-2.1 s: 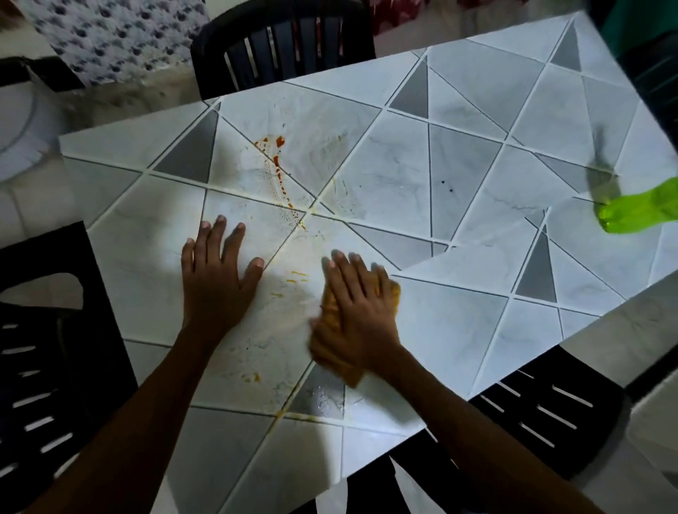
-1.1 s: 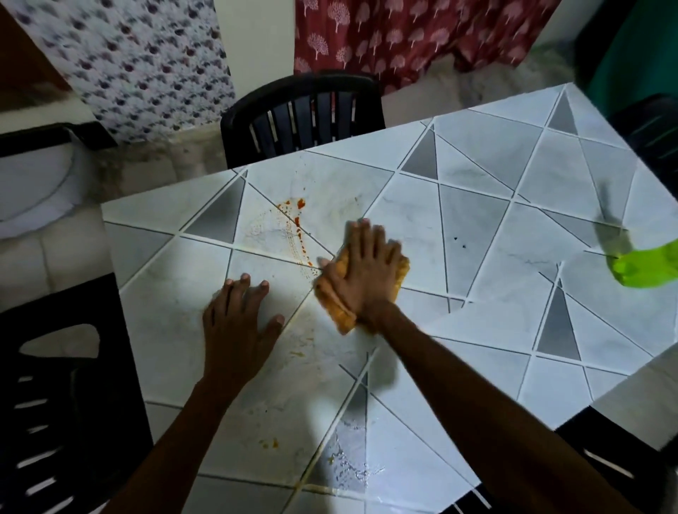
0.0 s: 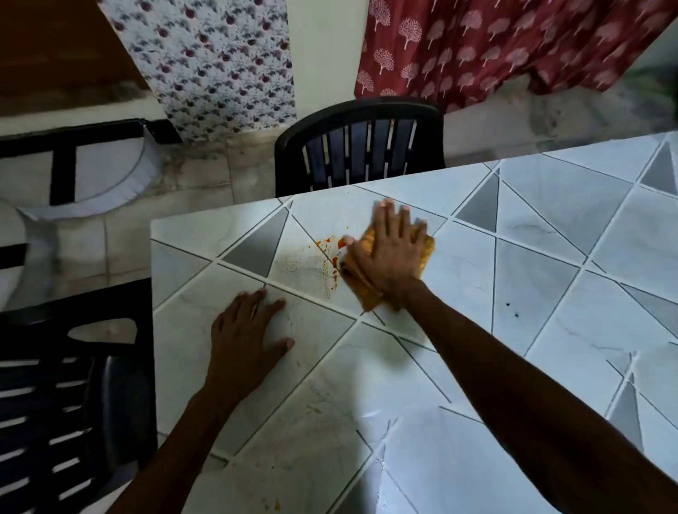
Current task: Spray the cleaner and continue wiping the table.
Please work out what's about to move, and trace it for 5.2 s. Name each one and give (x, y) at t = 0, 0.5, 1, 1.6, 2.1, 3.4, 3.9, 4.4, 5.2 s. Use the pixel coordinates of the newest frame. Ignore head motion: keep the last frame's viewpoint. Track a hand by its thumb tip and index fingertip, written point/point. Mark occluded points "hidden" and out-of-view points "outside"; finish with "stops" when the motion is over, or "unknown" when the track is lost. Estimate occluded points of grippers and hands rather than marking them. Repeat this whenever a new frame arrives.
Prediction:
orange cloth: (383, 265) (361, 288) (327, 234) (321, 263) (317, 255) (260, 228) (251, 296) (209, 370) (218, 405)
left hand: (291, 338)/(279, 303) (277, 317)/(256, 267) (275, 316)/(255, 265) (274, 317)/(256, 265) (272, 317)/(256, 266) (214, 335)/(198, 295) (192, 339)/(164, 309) (159, 383)/(162, 351) (138, 402)/(154, 387)
right hand: (351, 237)/(384, 205) (338, 284)/(355, 247) (295, 240)/(296, 206) (290, 269)/(287, 234) (285, 255)/(291, 221) (231, 216)/(248, 187) (224, 292)/(229, 251) (185, 381)/(179, 334) (190, 401)/(202, 348)

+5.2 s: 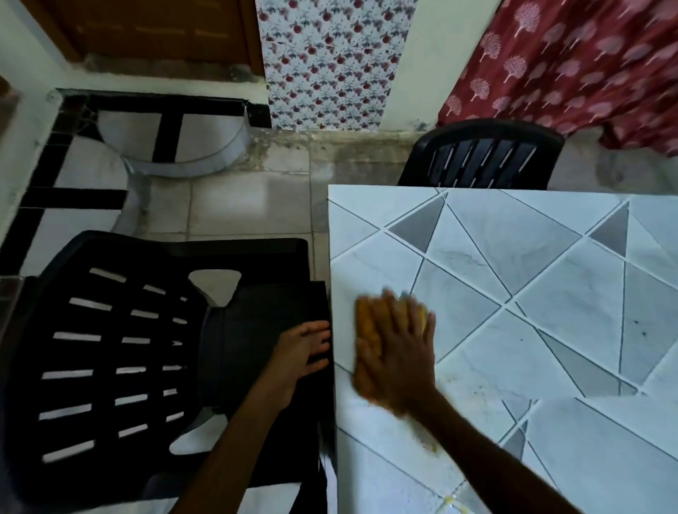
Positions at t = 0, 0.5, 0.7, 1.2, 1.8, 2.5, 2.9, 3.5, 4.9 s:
orange cloth: (388, 352) (387, 453) (383, 406) (384, 408) (550, 340) (541, 380) (521, 323) (581, 431) (579, 470)
left hand: (321, 335)/(330, 326) (318, 364)/(322, 345) (329, 368)/(334, 350) (337, 326)/(352, 303) (408, 365)/(372, 322) (401, 368)/(390, 337) (465, 375)/(439, 341) (497, 370)/(465, 341) (502, 398)/(507, 393)
right hand: (363, 344)/(374, 301) (361, 444)/(376, 394) (358, 388)/(376, 344) (360, 398)/(383, 354) (536, 326)/(553, 301) (519, 373)/(533, 336) (509, 310)/(518, 280) (557, 417)/(576, 380) (555, 464)/(562, 415)

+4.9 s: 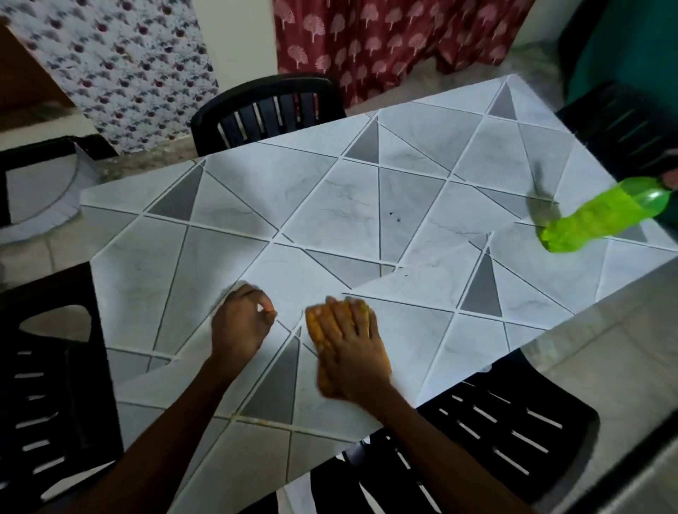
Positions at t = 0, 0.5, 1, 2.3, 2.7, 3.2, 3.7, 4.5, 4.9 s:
orange cloth: (344, 347) (441, 272) (391, 345) (304, 404) (204, 442) (150, 414) (142, 417) (363, 378) (271, 458)
left hand: (271, 316)/(269, 310) (283, 297)/(288, 286) (274, 314)/(279, 290) (171, 417)/(170, 383) (119, 459)/(124, 434) outside/(120, 492) (100, 501)/(111, 480) (223, 449)/(201, 404) (222, 444)/(196, 401)
right hand: (325, 350)/(324, 309) (427, 259)/(446, 239) (379, 346)/(373, 313) (289, 403)/(280, 370) (175, 449)/(165, 412) (112, 431)/(120, 385) (105, 423)/(115, 371) (340, 382)/(351, 339) (248, 477)/(232, 428)

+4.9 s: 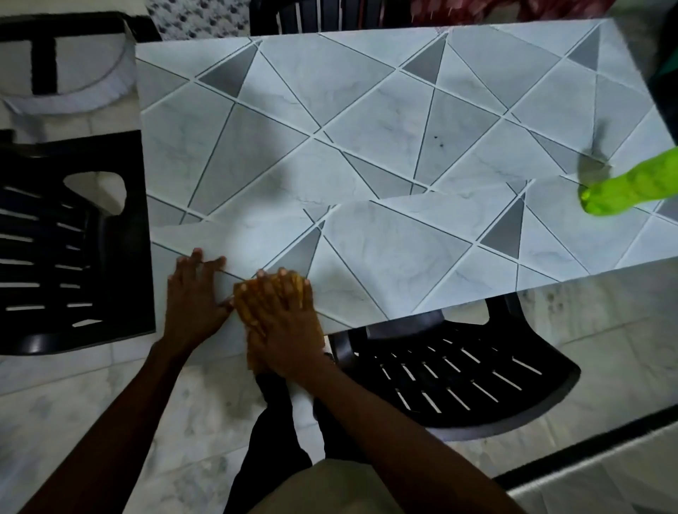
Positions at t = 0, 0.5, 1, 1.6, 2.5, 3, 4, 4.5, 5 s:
orange cloth: (278, 320) (467, 293) (451, 270) (375, 328) (302, 251) (317, 285) (216, 338) (326, 329) (213, 362)
left hand: (236, 303)/(219, 261) (303, 310)/(296, 253) (302, 311)/(296, 254) (279, 306)/(275, 268) (219, 335)/(204, 273) (188, 347)/(181, 274) (149, 307)/(175, 272) (164, 306)/(180, 272) (165, 312)/(180, 274)
right hand: (255, 330)/(249, 286) (446, 294)/(466, 270) (439, 256)/(454, 232) (359, 341)/(355, 305) (284, 240)/(293, 209) (294, 291)/(296, 249) (201, 372)/(186, 345) (306, 339)/(301, 297) (205, 353)/(195, 330)

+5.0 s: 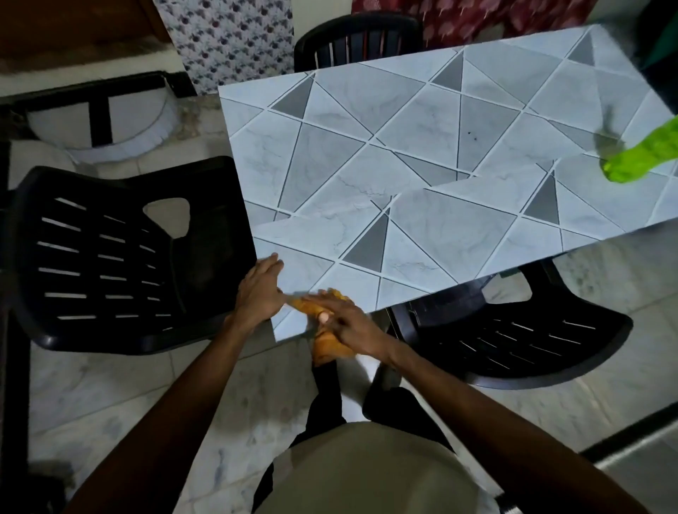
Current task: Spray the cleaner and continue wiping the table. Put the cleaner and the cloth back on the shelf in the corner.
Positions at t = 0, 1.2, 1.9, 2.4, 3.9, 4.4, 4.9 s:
orange cloth: (326, 323) outside outside outside (561, 470) outside outside
green spray bottle with pink nozzle: (646, 153) (646, 153) (646, 153) (652, 136) outside outside outside
left hand: (274, 291)/(280, 261) outside outside outside outside outside unknown
right hand: (321, 315)/(307, 299) outside outside outside (598, 481)/(557, 468) outside outside

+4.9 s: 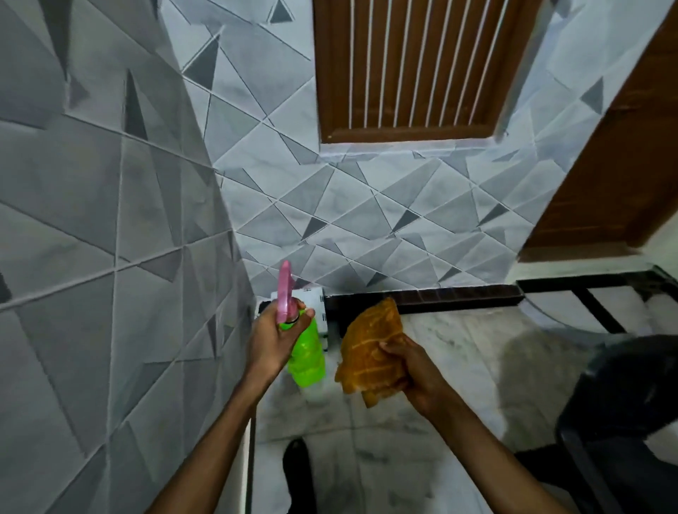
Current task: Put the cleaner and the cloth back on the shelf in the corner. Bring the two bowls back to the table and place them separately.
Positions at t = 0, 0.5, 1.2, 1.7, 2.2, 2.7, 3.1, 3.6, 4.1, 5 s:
orange cloth: (372, 352) (316, 261) (306, 283) (301, 292) (305, 296) (305, 293) (305, 293) (305, 293) (305, 293) hidden
green spray bottle with pink nozzle: (301, 339) (272, 256) (279, 279) (277, 279) (281, 284) (280, 289) (280, 289) (280, 289) (280, 289) hidden
white bowl stack: (284, 321) (284, 321) (284, 321) (284, 321) (284, 321) (284, 321) (285, 326) (293, 295) (340, 229) outside
left hand: (315, 310)/(306, 294) (277, 237)/(271, 235) (281, 269)/(275, 263) (281, 269)/(276, 263) (286, 275)/(278, 270) (277, 314)/(273, 313) (276, 320)/(274, 319) (282, 290)/(283, 285) (327, 217)/(328, 216) outside
right hand: (378, 347)/(376, 334) (322, 260)/(325, 259) (311, 286)/(311, 287) (308, 298)/(307, 297) (316, 299)/(322, 301) (296, 314)/(300, 314) (293, 324)/(298, 323) (304, 294)/(307, 292) (358, 231)/(358, 232) outside

